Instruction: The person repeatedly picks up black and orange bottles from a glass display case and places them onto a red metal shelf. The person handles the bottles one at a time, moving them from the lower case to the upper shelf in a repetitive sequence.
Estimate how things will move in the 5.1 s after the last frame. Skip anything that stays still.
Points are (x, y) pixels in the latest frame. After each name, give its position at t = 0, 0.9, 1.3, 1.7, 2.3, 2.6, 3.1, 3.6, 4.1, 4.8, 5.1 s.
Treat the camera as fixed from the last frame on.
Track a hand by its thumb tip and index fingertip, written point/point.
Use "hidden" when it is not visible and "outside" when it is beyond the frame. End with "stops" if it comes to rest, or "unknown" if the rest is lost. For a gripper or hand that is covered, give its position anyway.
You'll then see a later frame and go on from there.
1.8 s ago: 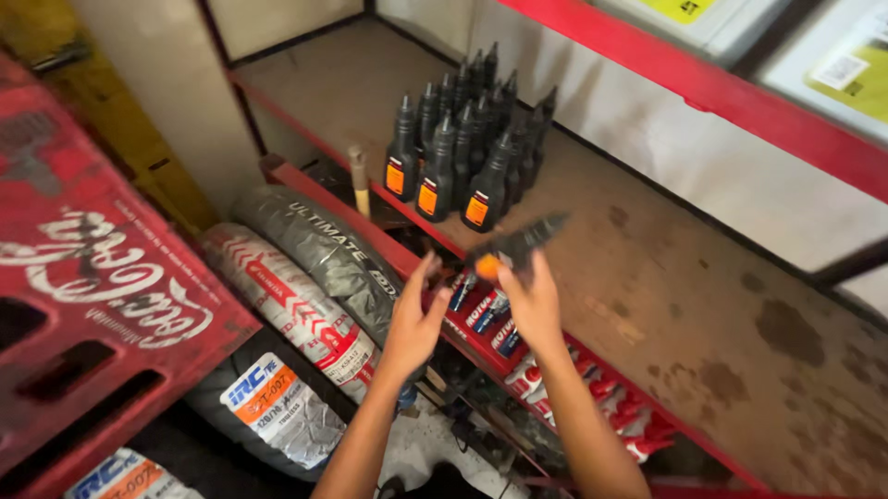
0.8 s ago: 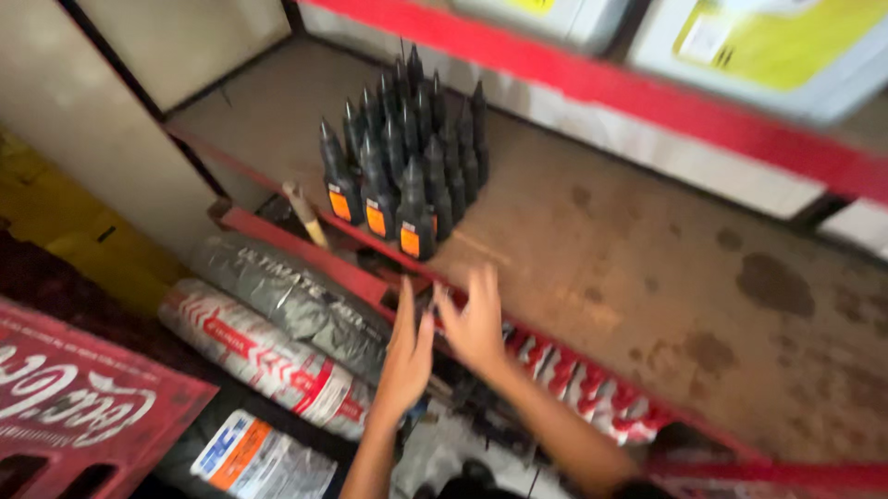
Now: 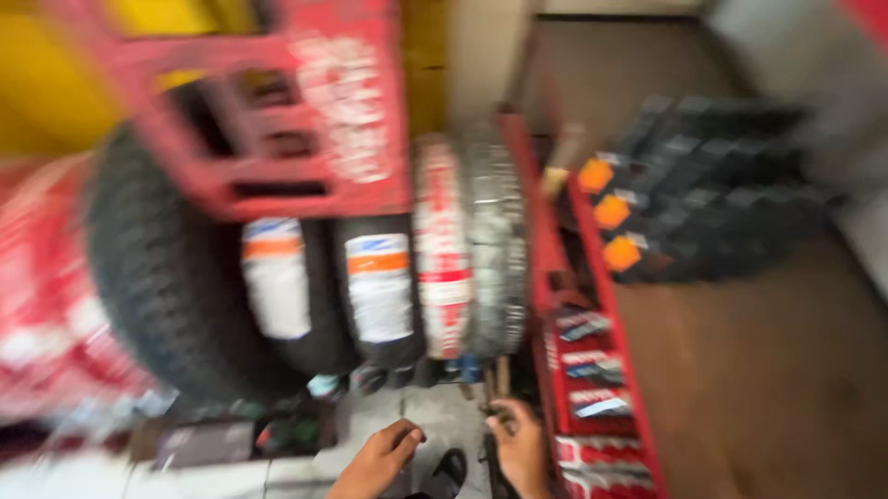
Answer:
small orange bottle with black nozzle: hidden outside outside hidden hidden hidden outside (372, 475) (429, 449) outside (813, 420)
left hand: (417, 436)/(419, 443) outside outside outside outside outside outside outside (417, 470)/(424, 429) outside/(683, 469) (739, 415)/(772, 380)
right hand: (491, 423)/(496, 408) outside/(309, 497) outside outside outside outside outside (409, 444)/(398, 406) (439, 457)/(448, 433) outside/(693, 490) (785, 425)/(822, 424)

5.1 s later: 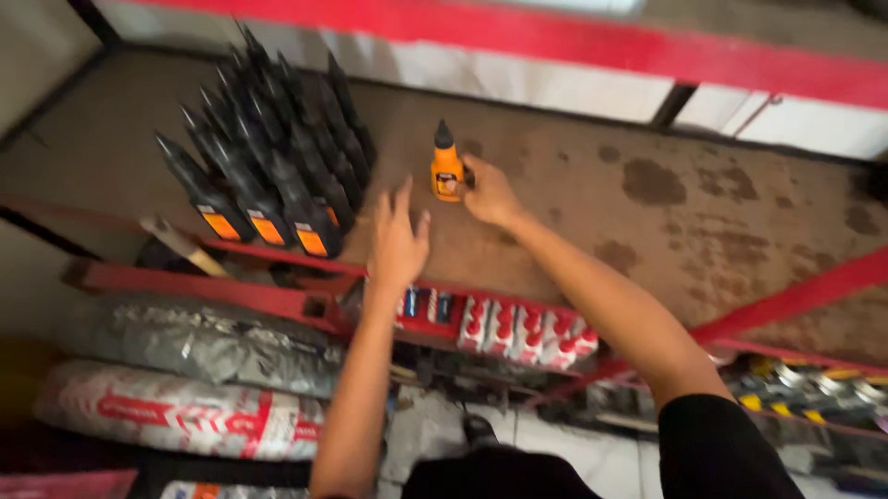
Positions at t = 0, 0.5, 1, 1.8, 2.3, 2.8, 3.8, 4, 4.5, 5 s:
small orange bottle with black nozzle: (445, 166) (425, 129) (430, 123) (431, 108) (443, 97) stops
left hand: (425, 210)/(409, 176) (415, 216)/(411, 203) (410, 212)/(407, 202) (408, 211)/(406, 207) (420, 217)/(410, 200) (399, 388)/(371, 378) outside outside outside outside
right hand: (446, 183)/(453, 161) (426, 148)/(434, 135) (432, 126)/(437, 110) (420, 135)/(453, 106) (436, 366)/(411, 337) unknown

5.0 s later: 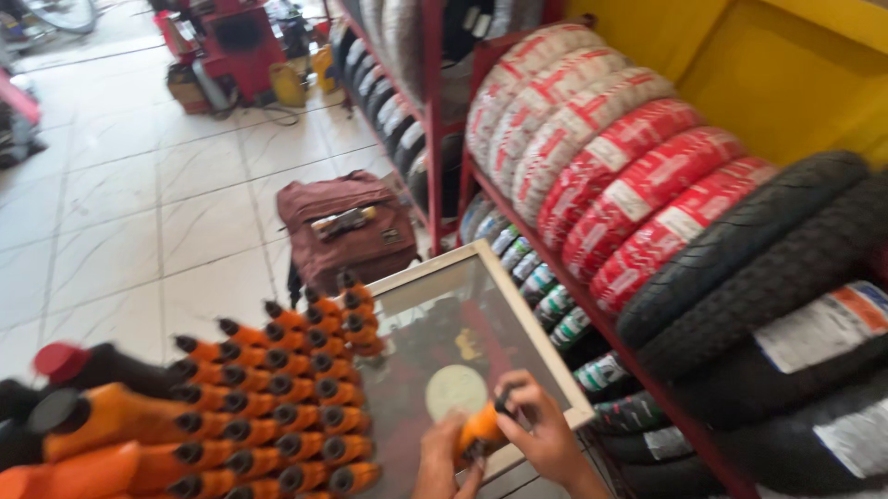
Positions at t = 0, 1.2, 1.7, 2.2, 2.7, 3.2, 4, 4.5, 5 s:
small orange bottle with black nozzle: (484, 427) outside outside outside outside hidden hidden hidden hidden
left hand: (483, 465)/(457, 418) outside outside outside outside outside outside outside (463, 480)/(466, 446)
right hand: (501, 420)/(511, 406) outside outside outside outside unknown

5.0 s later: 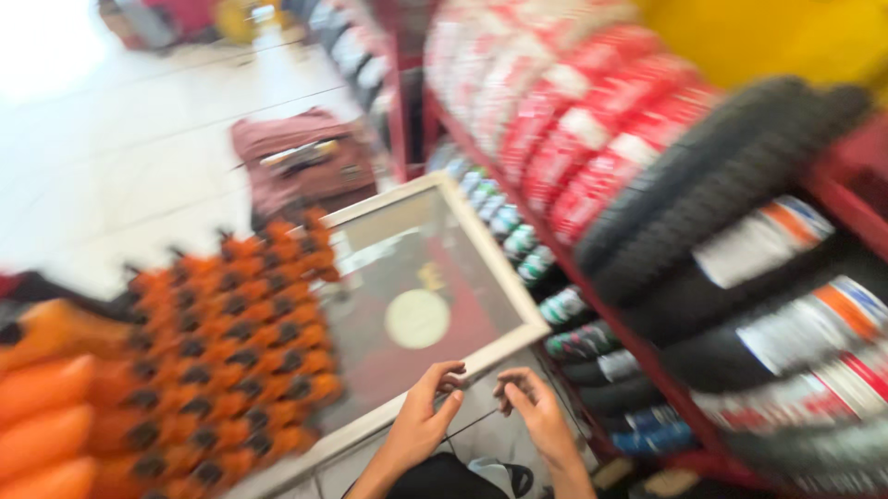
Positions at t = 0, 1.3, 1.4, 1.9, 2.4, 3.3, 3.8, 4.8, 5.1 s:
small orange bottle with black nozzle: (314, 390) (426, 370) (442, 377) (540, 390) (648, 402) outside outside outside outside
left hand: (461, 395)/(460, 365) (412, 396)/(404, 370) (429, 402)/(423, 377) (525, 392)/(526, 381) (639, 390)/(640, 388) outside outside outside outside
right hand: (507, 390)/(499, 381) (460, 336)/(459, 328) (481, 343)/(478, 336) (544, 396)/(539, 377) (645, 416)/(642, 402) outside outside outside outside

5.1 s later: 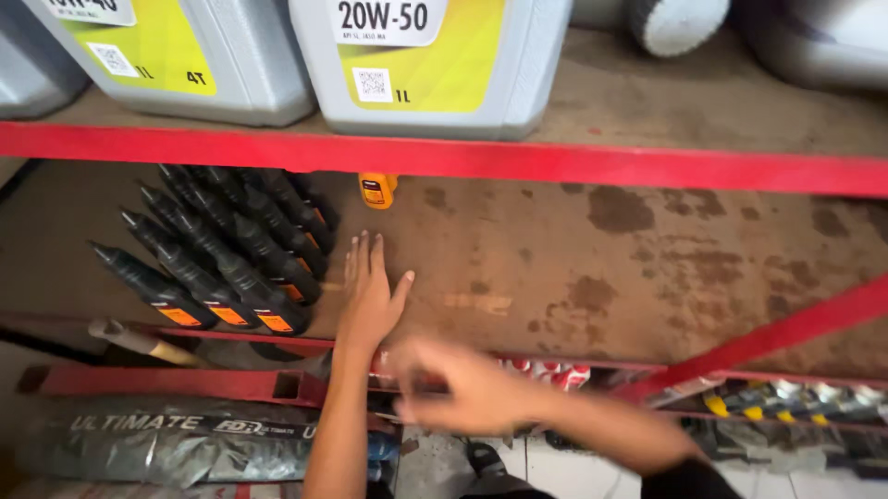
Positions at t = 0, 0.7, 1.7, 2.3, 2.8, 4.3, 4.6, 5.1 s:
small orange bottle with black nozzle: outside outside outside outside outside (391, 482) (384, 415) (416, 239)
left hand: (410, 275)/(376, 235) (346, 479)/(325, 477) outside outside outside outside/(379, 495) (380, 449)/(369, 421) (395, 307)/(365, 266)
right hand: (409, 412)/(395, 377) (462, 455)/(446, 443) outside outside outside (402, 484)/(384, 462) (400, 432)/(391, 404) (414, 256)/(423, 233)

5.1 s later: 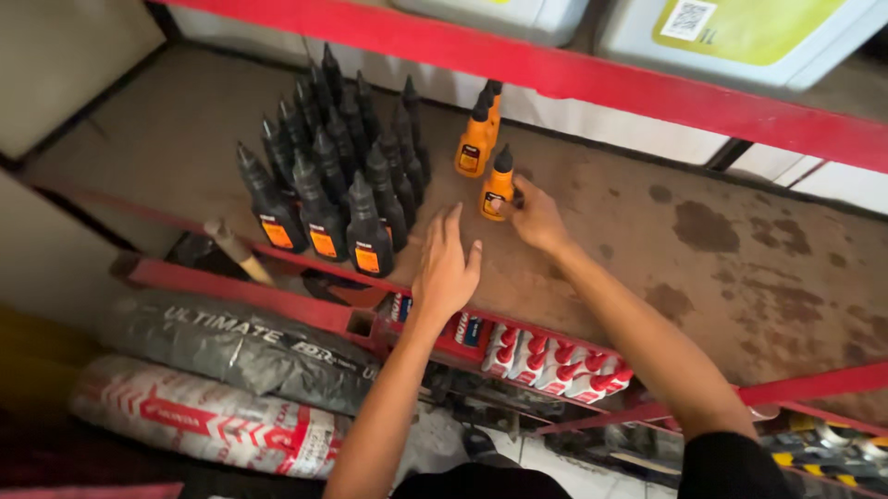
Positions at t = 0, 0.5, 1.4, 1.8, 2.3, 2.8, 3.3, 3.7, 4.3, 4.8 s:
small orange bottle with black nozzle: (497, 187) (475, 157) (483, 153) (483, 153) (483, 153) hidden hidden hidden hidden hidden
left hand: (477, 240)/(457, 199) (477, 240)/(458, 201) (476, 239)/(454, 205) (451, 297)/(432, 279) (430, 441)/(413, 434) outside outside outside outside outside
right hand: (492, 202)/(501, 184) (471, 183)/(481, 169) (508, 367)/(501, 351) (503, 419)/(491, 404) (484, 409)/(474, 402) outside outside outside outside outside

